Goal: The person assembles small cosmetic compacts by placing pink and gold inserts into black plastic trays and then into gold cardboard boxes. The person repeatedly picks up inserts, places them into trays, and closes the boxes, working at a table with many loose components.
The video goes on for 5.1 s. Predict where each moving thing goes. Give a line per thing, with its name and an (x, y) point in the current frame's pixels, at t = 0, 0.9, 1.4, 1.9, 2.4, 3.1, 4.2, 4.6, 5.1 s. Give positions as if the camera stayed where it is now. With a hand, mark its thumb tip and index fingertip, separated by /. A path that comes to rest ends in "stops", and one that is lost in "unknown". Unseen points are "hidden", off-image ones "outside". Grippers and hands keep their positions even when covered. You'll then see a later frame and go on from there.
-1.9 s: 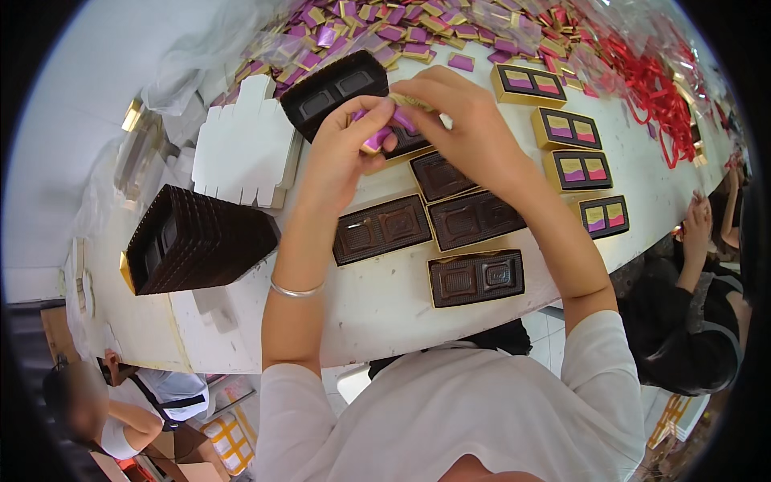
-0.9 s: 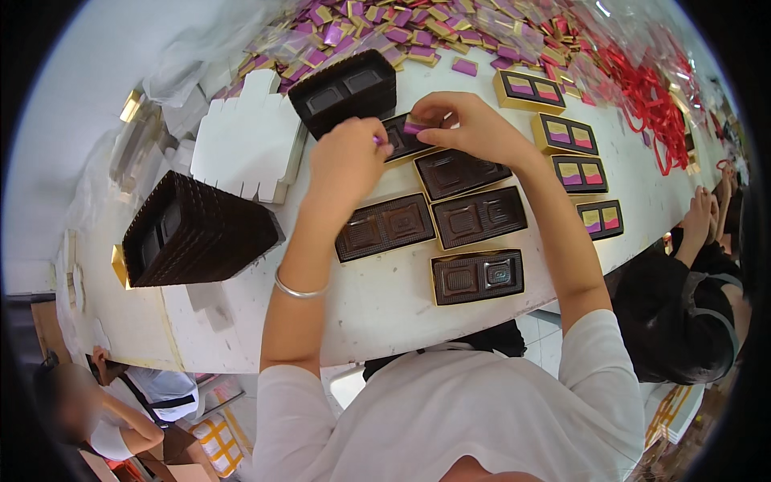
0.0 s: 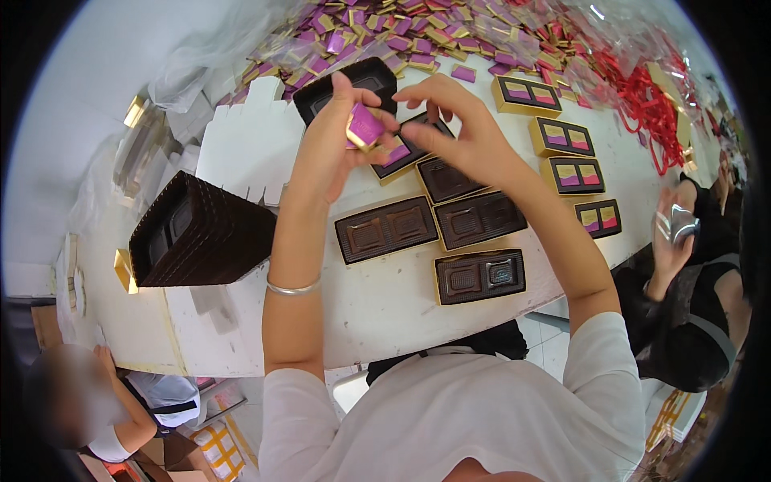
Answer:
purple and gold insert: (365, 127) (450, 168) (447, 177) stops
purple and gold insert: hidden hidden (437, 147) (449, 175) (454, 237) (459, 226) stops
purple and gold insert: hidden hidden (404, 149) (416, 145) (439, 160) (476, 186) (456, 278) stops
purple and gold insert: (464, 74) (464, 74) (464, 74) (464, 74) (464, 74) (464, 74) (464, 74) (464, 74) (431, 128)
left hand: (349, 78)/(377, 105) (433, 168)/(417, 170) (417, 119)/(433, 111) (448, 148)/(441, 127) (445, 179)/(437, 181) (465, 136)/(494, 146) (450, 152)/(454, 143) (383, 249)/(375, 202) (369, 266)/(352, 211)
right hand: (407, 132)/(401, 103) (467, 178)/(454, 162) (447, 173)/(439, 162) (466, 195)/(454, 162) (467, 248)/(468, 241) (470, 198)/(480, 169) (464, 289)/(465, 286) (483, 88)/(485, 71) (449, 118)/(433, 126)

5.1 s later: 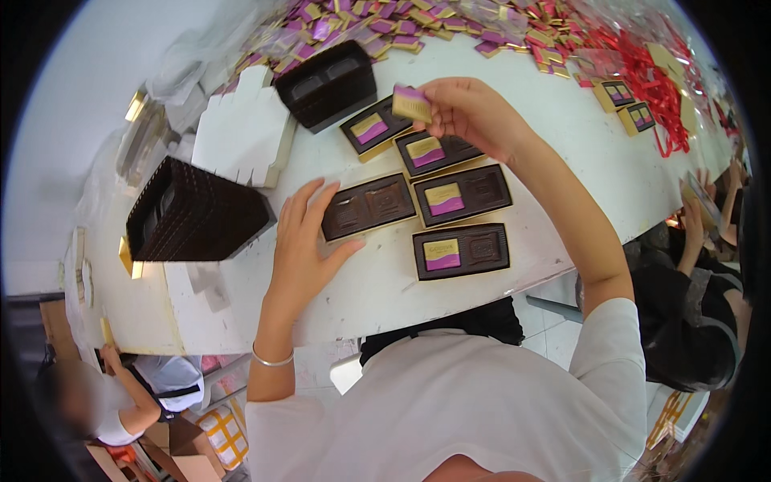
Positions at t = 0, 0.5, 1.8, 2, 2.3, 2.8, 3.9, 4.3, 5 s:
gold box with black tray: (367, 207) (365, 215) (358, 201) (350, 208) (376, 202) stops
purple and gold insert: (411, 104) (334, 217) hidden hidden (348, 210) stops
pink and gold insert: hidden hidden hidden hidden hidden hidden (414, 87) (423, 89) (404, 112)
left hand: (353, 241)/(334, 187) (320, 217)/(316, 170) (316, 215)/(318, 195) (310, 214)/(312, 194) (281, 190)/(279, 161) (199, 47)/(238, 33) (379, 74)/(419, 67) (415, 84)/(429, 102) (373, 131)/(356, 136)
right hand: (427, 92)/(413, 101) (357, 223)/(327, 192) (332, 230)/(327, 222) (323, 222)/(325, 214) (490, 45)/(499, 28) (532, 33)/(527, 11) (398, 109)/(391, 54) (412, 119)/(400, 73) (406, 120)/(405, 114)

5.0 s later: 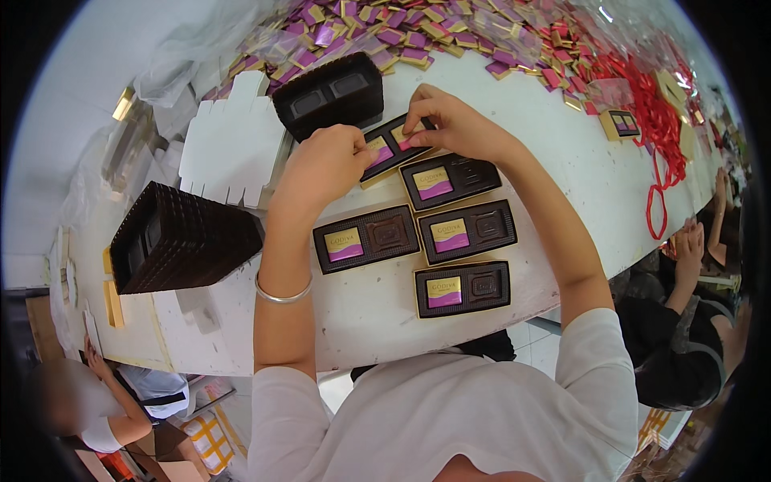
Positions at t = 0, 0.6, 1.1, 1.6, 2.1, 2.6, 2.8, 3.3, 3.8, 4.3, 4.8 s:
pink and gold insert: hidden (391, 135) (482, 148) (467, 173) (470, 172) stops
pink and gold insert: hidden hidden (416, 141) (406, 124) (463, 149) (482, 224) (484, 222) stops
pink and gold insert: hidden hidden hidden hidden (432, 143) (431, 156) (434, 157) (455, 178) (508, 220) (495, 288) (473, 280)
left hand: (373, 154)/(354, 158) (354, 66)/(411, 87) (415, 102)/(429, 105) (398, 99)/(416, 81) (470, 155)/(467, 117) (482, 159)/(479, 141) (478, 156)/(480, 147) (480, 123)/(495, 136) (519, 230)/(518, 206) (501, 304)/(501, 298) (439, 321)/(431, 291)
right hand: (408, 144)/(408, 137) (402, 160)/(395, 121) (484, 170)/(480, 142) (472, 180)/(466, 173) (475, 184)/(469, 150) (486, 238)/(483, 226) (491, 236)/(486, 226) (498, 222)/(486, 217) (532, 232)/(523, 211) (496, 332)/(514, 299) (482, 302)/(487, 289)

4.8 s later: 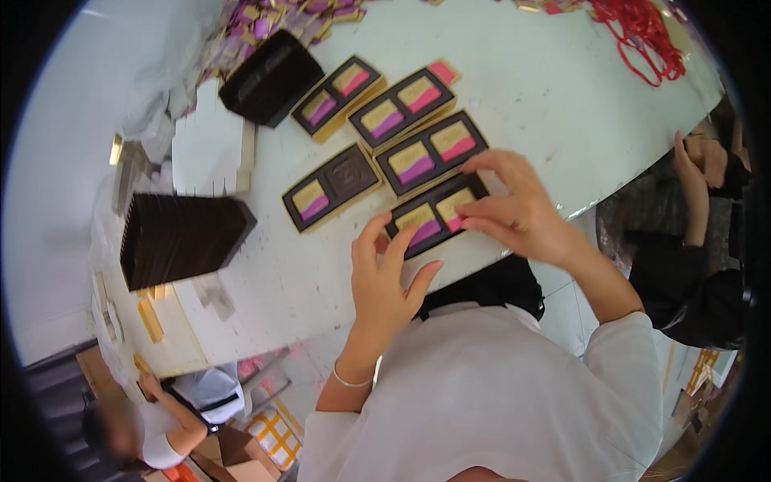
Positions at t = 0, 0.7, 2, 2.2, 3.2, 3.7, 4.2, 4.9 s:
gold box with black tray: (337, 96) (337, 96) (337, 96) (337, 96) (337, 96) (399, 65) (343, 107) (565, 80)
gold box with black tray: (401, 108) (401, 108) (401, 108) (401, 108) (401, 108) (401, 108) (464, 118) (582, 47)
gold box with black tray: (431, 153) (431, 153) (431, 153) (431, 153) (527, 143) (629, 83) (614, 46) (614, 46)
gold box with black tray: (436, 216) (438, 220) (404, 217) (404, 217) (494, 217) (590, 113) (586, 106) hidden
gold box with black tray: (331, 188) (331, 188) (331, 188) (325, 192) (396, 160) (407, 188) (420, 190) (642, 94)
purple and gold insert: (319, 107) (319, 107) (319, 107) (319, 107) (319, 107) (375, 75) hidden hidden
purple and gold insert: (382, 119) (382, 119) (382, 119) (382, 119) (382, 119) (382, 119) (447, 138) hidden
purple and gold insert: (418, 225) (415, 232) (421, 229) (422, 228) (470, 227) (576, 106) (577, 90) hidden
pink and gold insert: (351, 80) (351, 80) (351, 80) (351, 80) (351, 80) (415, 62) (348, 98) hidden
pink and gold insert: (419, 94) (419, 94) (419, 94) (419, 94) (419, 94) (419, 94) (463, 99) hidden
pink and gold insert: (453, 141) (453, 141) (453, 141) (453, 141) (530, 143) (589, 106) (624, 84) hidden
pink and gold insert: hidden hidden (398, 290) (356, 174) (399, 181) (420, 185) hidden hidden
left hand: (431, 260)/(411, 229) (421, 260)/(408, 236) (359, 274)/(354, 221) (343, 239)/(289, 191) (459, 189)/(436, 113) (401, 117)/(384, 66) (336, 129)/(338, 92) (560, 121)/(559, 57)
right hand: (469, 230)/(469, 213) (507, 71)/(506, 40) (396, 269)/(368, 266) (368, 191)/(363, 181) (460, 217)/(469, 157) (580, 95)/(593, 63) (402, 237)/(396, 188) (589, 48)/(579, 23)

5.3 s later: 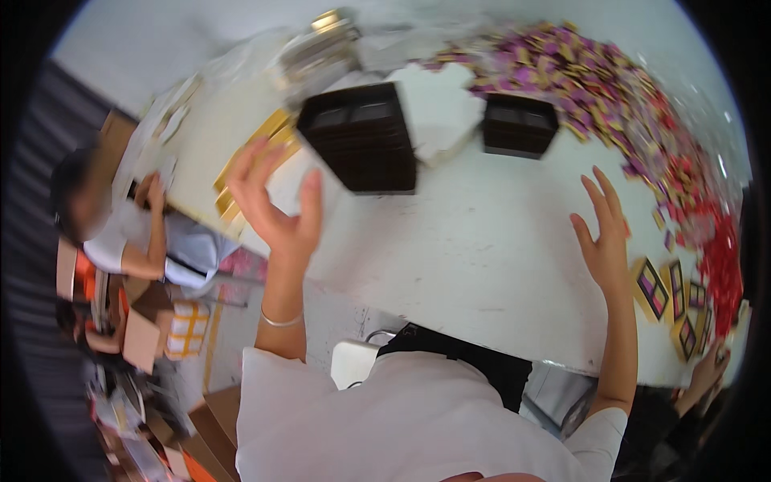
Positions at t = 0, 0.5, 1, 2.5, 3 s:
gold cardboard box: hidden (279, 125) (284, 122) (579, 249) (581, 247)
gold cardboard box: hidden (291, 147) (295, 144) (566, 287) (572, 285)
gold cardboard box: hidden (238, 170) (246, 163) (521, 212) (521, 212)
gold cardboard box: hidden (259, 189) (245, 192) (500, 255) (500, 255)
left hand: (316, 167)/(276, 144) (274, 151)/(259, 130) (273, 157)/(268, 146) (520, 387)/(531, 330) (224, 406)/(303, 433)
right hand: (577, 216)/(584, 178) (546, 208)/(543, 180) (567, 218)/(567, 197) (600, 250)/(615, 220) (550, 135)/(555, 133)

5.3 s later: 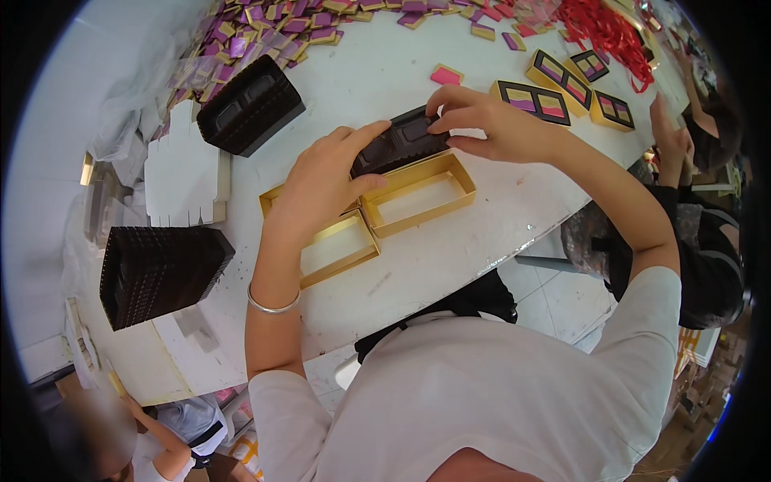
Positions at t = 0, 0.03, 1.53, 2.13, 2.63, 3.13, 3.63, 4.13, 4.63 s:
gold cardboard box: (418, 194) (418, 194) (418, 194) (437, 221) (431, 225) (442, 218) (446, 205) (561, 207) (561, 207)
black plastic tray: hidden hidden (489, 176) (440, 213) (431, 220) (441, 214) (444, 201) (578, 211) (578, 211)
black plastic tray: (241, 98) (241, 98) (241, 98) (241, 98) (241, 98) (241, 98) (247, 103) (309, 201) (289, 242)
left hand: (379, 187)/(382, 126) (379, 186)/(383, 126) (410, 246)/(420, 174) (402, 247)/(422, 190) (403, 250)/(412, 189) (407, 227)/(381, 154) (235, 128)/(225, 125) (242, 198)/(245, 172) (240, 243)/(223, 212)
right hand: (454, 142)/(437, 134) (454, 142)/(438, 134) (507, 132)/(496, 139) (513, 220)/(476, 206) (485, 249)/(467, 208) (477, 241)/(472, 181) (450, 233)/(432, 211) (398, 243)/(375, 234) (348, 277)/(329, 238)

